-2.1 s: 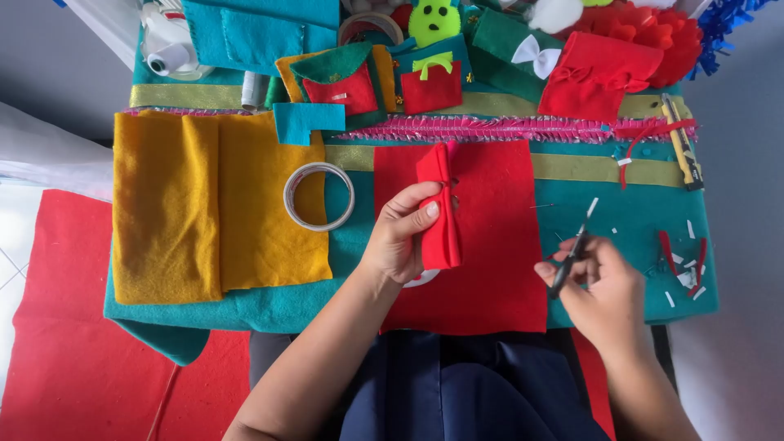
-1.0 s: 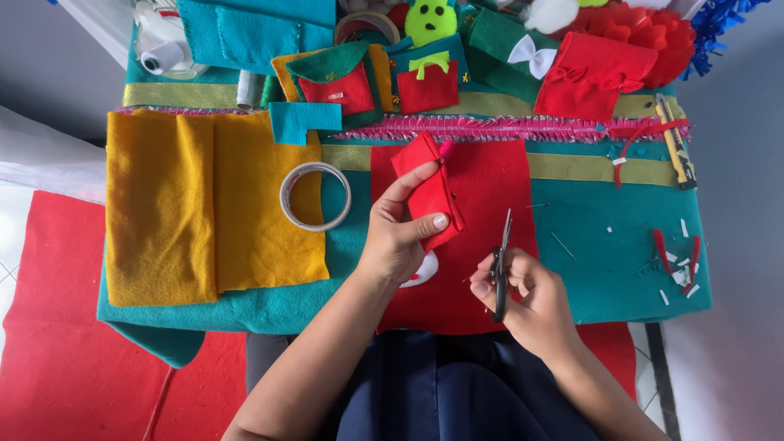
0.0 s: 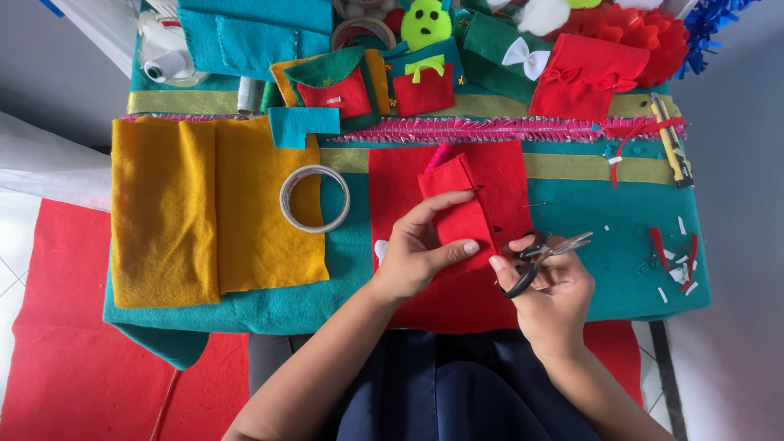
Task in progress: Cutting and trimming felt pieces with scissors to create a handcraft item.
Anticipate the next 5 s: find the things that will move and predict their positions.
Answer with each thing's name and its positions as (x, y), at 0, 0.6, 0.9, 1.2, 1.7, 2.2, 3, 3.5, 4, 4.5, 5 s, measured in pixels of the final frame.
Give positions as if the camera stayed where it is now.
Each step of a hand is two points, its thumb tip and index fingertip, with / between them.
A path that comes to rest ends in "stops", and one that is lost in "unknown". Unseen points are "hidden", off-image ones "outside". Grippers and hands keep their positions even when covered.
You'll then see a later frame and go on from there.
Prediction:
black-handled scissors: (539, 256) (503, 275) (493, 284) (496, 277) (498, 276) (501, 280) (498, 278) stops
left hand: (477, 247)/(468, 195) (458, 233)/(457, 224) (460, 240)/(460, 226) (462, 245)/(458, 235) (468, 254)/(460, 240) (476, 252)/(462, 238) (479, 249)/(458, 230) (478, 251)/(458, 233) stops
right hand: (493, 264)/(513, 250) (480, 290)/(494, 284) (478, 308)/(494, 299) (479, 301)/(502, 299) (484, 298)/(509, 308) (490, 304)/(517, 313) (479, 296)/(507, 314) (480, 297)/(506, 312) (477, 294)/(505, 312) (474, 290)/(501, 309) (474, 290)/(499, 309)

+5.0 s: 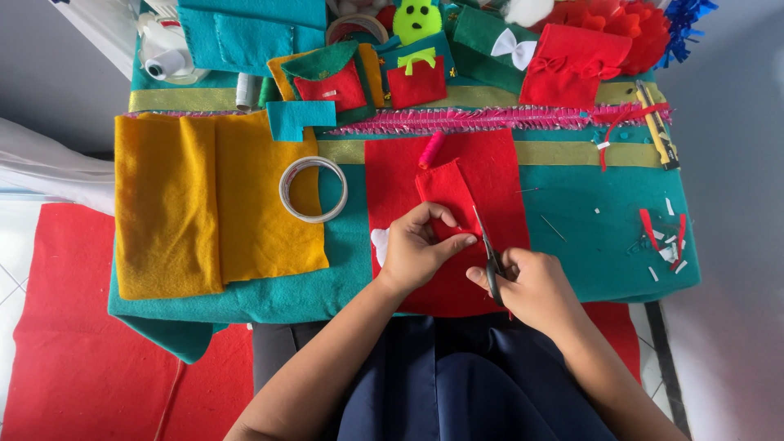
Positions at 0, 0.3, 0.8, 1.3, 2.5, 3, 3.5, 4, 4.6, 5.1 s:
small red felt pouch: (448, 203) (449, 204) (450, 205) (451, 206) (456, 211) (456, 210) (456, 211) (460, 214) stops
black-handled scissors: (491, 257) (491, 256) (490, 256) (489, 252) (491, 247) (492, 247) (491, 248) (493, 242) stops
left hand: (471, 235)/(453, 221) (474, 238)/(456, 224) (474, 238)/(456, 224) (475, 241)/(456, 229) (475, 248)/(459, 232) (476, 247)/(459, 231) (475, 249)/(459, 233) (476, 252)/(461, 236) stops
right hand: (470, 272)/(495, 291) (470, 268)/(495, 287) (470, 269)/(495, 288) (467, 266)/(490, 285) (472, 262)/(496, 284) (470, 264)/(495, 283) (473, 262)/(497, 284) (478, 262)/(497, 279) (468, 253)/(495, 276) (471, 250)/(495, 277)

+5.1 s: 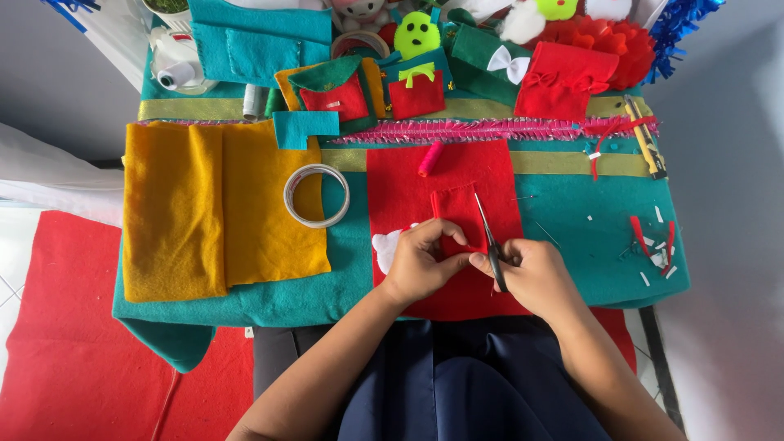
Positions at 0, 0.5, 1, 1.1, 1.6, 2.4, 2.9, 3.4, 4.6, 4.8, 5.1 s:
small red felt pouch: (459, 223) (463, 225) (463, 225) (463, 225) (464, 227) (454, 219) (460, 222) (462, 225) (456, 231) (458, 236) (462, 240)
black-handled scissors: (492, 246) (494, 243) (494, 244) (494, 244) (495, 243) (511, 241) (500, 251) (494, 246) (563, 209) (580, 208) (580, 208)
right hand: (469, 254)/(493, 281) (471, 253)/(493, 278) (472, 255)/(493, 280) (471, 258)/(495, 281) (482, 260)/(499, 278) (490, 249)/(508, 272) (480, 266)/(500, 283) (473, 258)/(497, 280) (567, 223)/(581, 208) (548, 213)/(548, 203) (488, 201)/(490, 192)

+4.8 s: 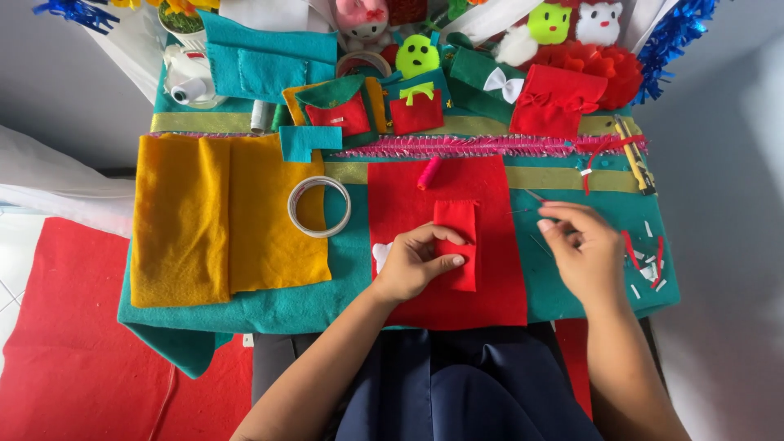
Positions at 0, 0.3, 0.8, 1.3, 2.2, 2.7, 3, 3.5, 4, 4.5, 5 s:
small red felt pouch: (456, 245) (459, 249) (461, 249) (453, 243) (438, 220) (434, 224) (436, 247) (465, 244) (481, 242) (456, 236) (453, 239)
white felt cat face: (381, 256) (381, 256) (381, 256) (381, 256) (381, 256) (381, 256) (381, 256) (381, 256) (381, 256) (393, 260) (402, 263)
left hand: (462, 260)/(459, 241) (467, 265)/(465, 246) (469, 267)/(475, 218) (463, 261)/(459, 204) (441, 244)/(398, 175) (431, 248)/(430, 209) (437, 252)/(429, 254) (440, 255)/(438, 239) (452, 242)/(429, 216) (438, 248)/(433, 220) (398, 260)/(378, 233)
right hand: (541, 224)/(542, 214) (484, 212)/(486, 204) (490, 203)/(489, 208) (525, 203)/(522, 211) (578, 220)/(580, 220) (658, 225)/(668, 245) (499, 270)/(504, 220) (497, 249)/(491, 242) (515, 238)/(534, 214) (468, 247)/(468, 211) (497, 243)/(491, 230)

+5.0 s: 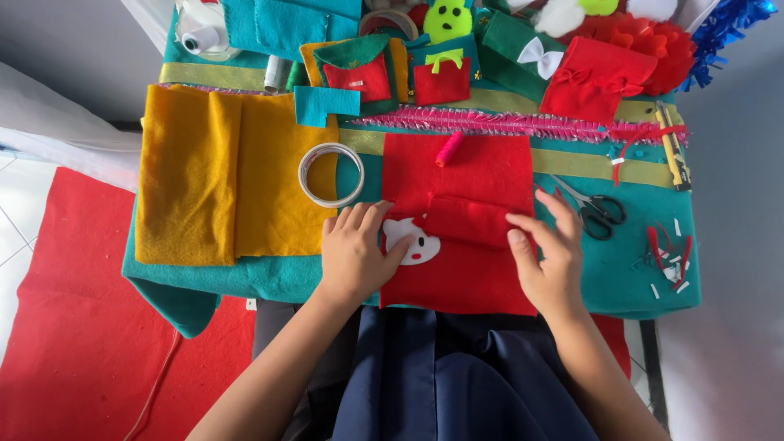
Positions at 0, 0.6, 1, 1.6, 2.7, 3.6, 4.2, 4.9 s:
white felt cat face: (413, 243) (392, 234) (347, 221) (348, 238) stops
left hand: (408, 239)/(389, 209) (371, 229)/(373, 220) (410, 235)/(413, 214) (438, 237)/(422, 203) (441, 236)/(426, 213) (424, 223)/(442, 209) (424, 216)/(429, 204) (392, 204)/(394, 211)
right hand: (514, 230)/(510, 216) (560, 219)/(556, 212) (499, 233)/(514, 233) (501, 216)/(508, 209) (495, 227)/(456, 211) (479, 225)/(494, 205) (518, 220)/(518, 204) (510, 227)/(490, 230)

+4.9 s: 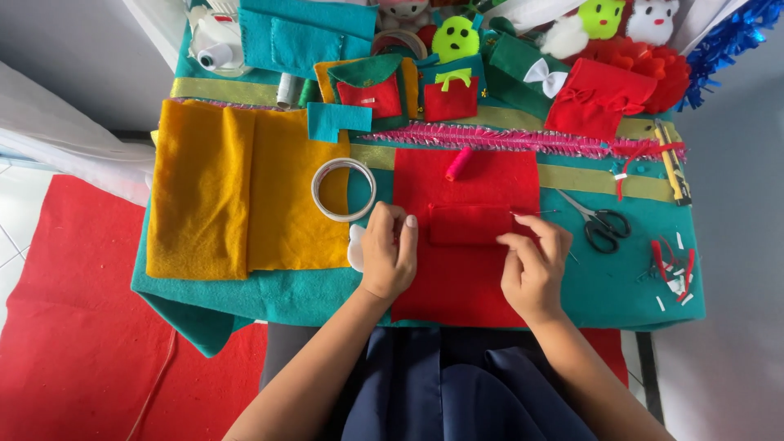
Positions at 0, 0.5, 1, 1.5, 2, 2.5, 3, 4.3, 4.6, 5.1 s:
black-handled scissors: (595, 222) (595, 222) (595, 222) (595, 222) (643, 226) (542, 328) (512, 325) (501, 320) (498, 322) (529, 338)
notched turquoise felt piece: (337, 120) (337, 120) (337, 120) (312, 111) (369, 176) (498, 231) (476, 246) (475, 227) (479, 232) (488, 275)
left hand: (406, 218)/(407, 224) (401, 220)/(401, 220) (327, 117)/(281, 90) (299, 115)/(285, 89) (338, 177)/(359, 187) (502, 247)/(510, 222) (485, 268)/(487, 250) (485, 278)/(463, 220) (484, 280)/(467, 226) (439, 308)/(490, 257)
right hand: (519, 240)/(500, 243) (516, 240)/(506, 241) (533, 240)/(526, 243) (618, 234)/(628, 213) (643, 245)/(649, 233) (525, 353)/(522, 333) (507, 346)/(490, 324) (476, 326)/(485, 323) (481, 332)/(479, 319) (517, 367)/(517, 349)

